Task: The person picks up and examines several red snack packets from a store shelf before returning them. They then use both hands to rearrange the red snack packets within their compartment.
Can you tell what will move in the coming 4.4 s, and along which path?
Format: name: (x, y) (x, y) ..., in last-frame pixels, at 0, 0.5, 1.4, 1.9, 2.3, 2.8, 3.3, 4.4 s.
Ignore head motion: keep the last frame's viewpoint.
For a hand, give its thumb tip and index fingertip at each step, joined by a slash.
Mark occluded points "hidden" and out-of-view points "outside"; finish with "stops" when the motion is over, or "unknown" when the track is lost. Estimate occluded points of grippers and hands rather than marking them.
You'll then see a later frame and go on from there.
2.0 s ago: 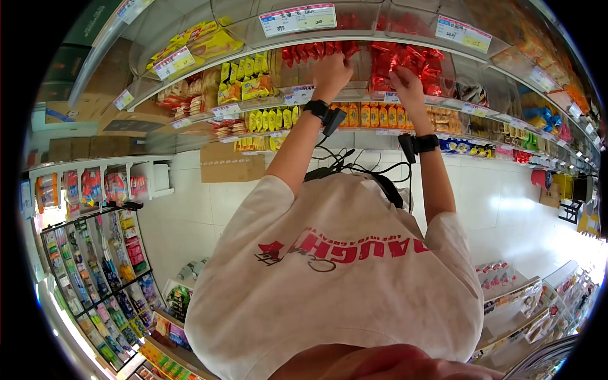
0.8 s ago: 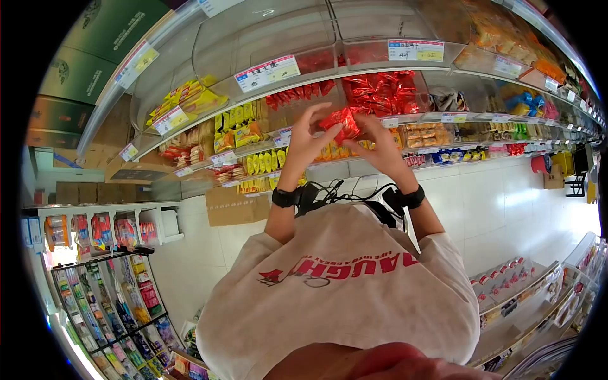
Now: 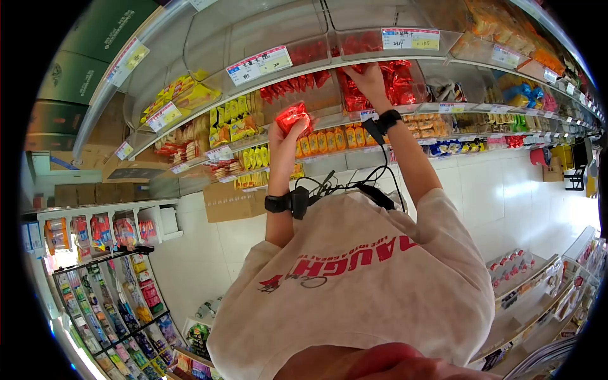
red foil snack packet: (294, 119) (303, 121) (300, 123) (273, 133) (280, 130) (283, 134) (315, 124) (328, 87)
red foil snack packet: hidden hidden hidden (369, 80) (368, 81) (295, 128) (321, 119) hidden
left hand: (301, 119)/(301, 108) (307, 115)/(310, 108) (307, 122)/(306, 112) (276, 122)/(278, 116) (269, 118)/(280, 114) (281, 123)/(295, 120) (324, 124)/(323, 112) (291, 86)/(310, 89)
right hand: (343, 67)/(358, 54) (365, 85)/(369, 81) (362, 73)/(365, 56) (365, 82)/(367, 65) (360, 83)/(367, 68) (292, 141)/(299, 121) (332, 135)/(337, 116) (325, 107)/(349, 84)

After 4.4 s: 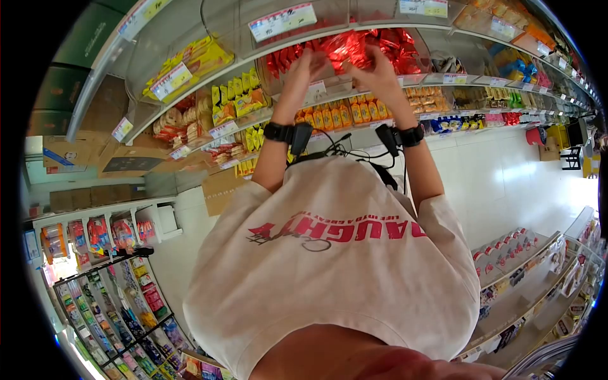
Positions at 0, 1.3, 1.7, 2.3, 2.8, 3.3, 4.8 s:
red foil snack packet: (345, 50) (316, 49) (319, 48) (320, 52) (341, 56) (339, 58) (324, 62)
left hand: (308, 49)/(324, 54) (321, 58)/(317, 52) (320, 61)/(319, 55) (323, 62)/(321, 56) (329, 60)/(322, 53) (335, 63)/(334, 50) (319, 48)/(321, 52)
right hand: (344, 67)/(364, 49) (320, 52)/(325, 28) (321, 54)/(322, 28) (321, 63)/(325, 37) (337, 69)/(352, 45) (337, 70)/(352, 46) (324, 71)/(319, 51)

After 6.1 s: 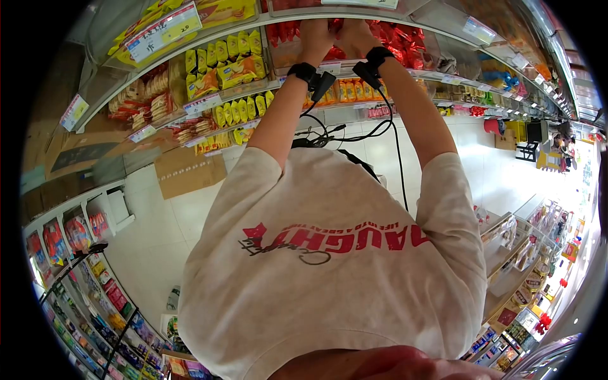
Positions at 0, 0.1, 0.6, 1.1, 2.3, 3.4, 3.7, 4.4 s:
left hand: (336, 22)/(333, 12) (339, 23)/(335, 11) (341, 35)/(345, 21) (335, 33)/(344, 21) (340, 27)/(339, 21) (342, 26)/(342, 18) (337, 22)/(339, 16) (340, 36)/(347, 22)
right hand: (337, 35)/(340, 21) (340, 35)/(342, 24) (345, 50)/(345, 41) (344, 49)/(342, 39) (344, 31)/(342, 22) (346, 39)/(348, 37) (344, 41)/(347, 35) (333, 38)/(333, 29)

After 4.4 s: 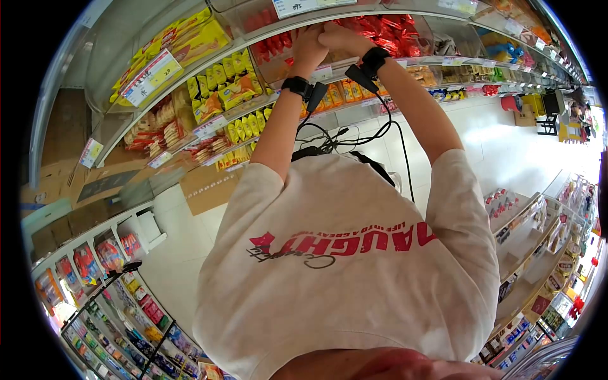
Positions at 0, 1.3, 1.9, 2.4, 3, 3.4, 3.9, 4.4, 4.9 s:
left hand: (327, 38)/(330, 23) (323, 32)/(317, 34) (337, 32)/(326, 28) (336, 34)/(319, 24) (322, 42)/(310, 35) (333, 40)/(320, 36) (337, 40)/(328, 37) (344, 39)/(336, 30) (293, 47)/(280, 46)
right hand: (318, 42)/(319, 33) (314, 26)/(317, 28) (420, 75)/(410, 57) (477, 118)/(467, 107) (480, 125)/(470, 116) (475, 127)/(465, 116) (472, 133)/(462, 123) (469, 134)/(459, 125) (460, 129)/(450, 120)

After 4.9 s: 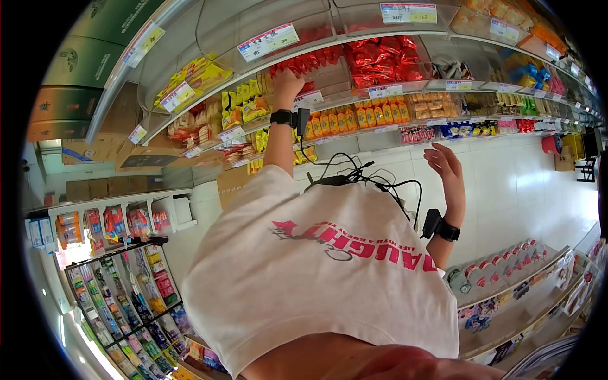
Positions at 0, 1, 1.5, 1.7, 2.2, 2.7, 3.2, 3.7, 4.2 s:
red foil snack packet: (306, 87) (306, 87) (306, 87) (306, 87) (306, 87) (310, 85) (303, 71) (304, 106) (289, 134)
left hand: (300, 75)/(291, 73) (304, 74)/(299, 73) (306, 72)/(304, 69) (308, 70)/(305, 70) (315, 69)/(312, 66) (316, 90)/(305, 80) (310, 82)/(298, 58) (305, 102)/(323, 95) (306, 153)/(320, 133)
right hand: (440, 153)/(433, 144) (436, 157)/(429, 149) (437, 158)/(430, 148) (436, 158)/(430, 149) (435, 158)/(428, 149) (429, 155)/(422, 147) (419, 152)/(412, 143) (347, 110)/(346, 100) (316, 133)/(315, 130)

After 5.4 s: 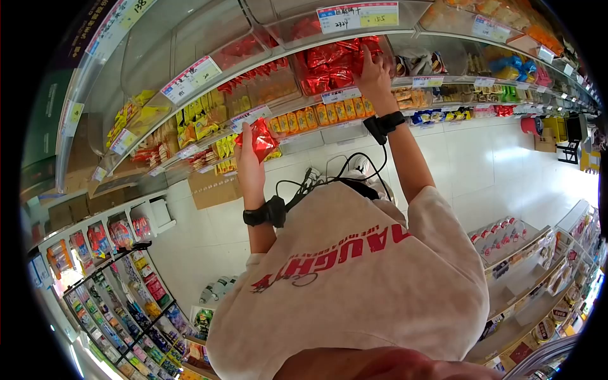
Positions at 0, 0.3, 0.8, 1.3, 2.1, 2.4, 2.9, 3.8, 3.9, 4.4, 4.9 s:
red foil snack packet: (258, 140) (259, 129) (273, 126) (269, 130) (255, 133) (273, 122) (273, 118) (275, 133) (277, 132) (271, 136) (283, 127)
red foil snack packet: (365, 59) (366, 58) (285, 114) hidden hidden hidden hidden hidden hidden hidden hidden
red foil snack packet: hidden hidden hidden hidden (323, 78) (276, 112) hidden hidden hidden hidden hidden
red foil snack packet: hidden hidden hidden hidden hidden hidden hidden (370, 56) (368, 55) (364, 66) (343, 96)
left hand: (243, 124)/(266, 122) (259, 119)/(266, 109) (252, 108)/(279, 98) (276, 121)/(278, 114) (248, 118)/(260, 114) (247, 107)/(276, 98) (270, 114)/(267, 102) (274, 127)/(273, 114) (276, 126)/(274, 114) (268, 128)/(268, 116) (282, 121)/(280, 106)
right hand: (357, 72)/(368, 47) (360, 72)/(367, 46) (289, 129)/(289, 111) (333, 91)/(334, 80) (332, 84)/(333, 70) (298, 137)/(290, 122) (316, 104)/(317, 88) (364, 60)/(372, 47) (361, 64)/(368, 48) (366, 70)/(373, 50) (355, 107)/(357, 74)

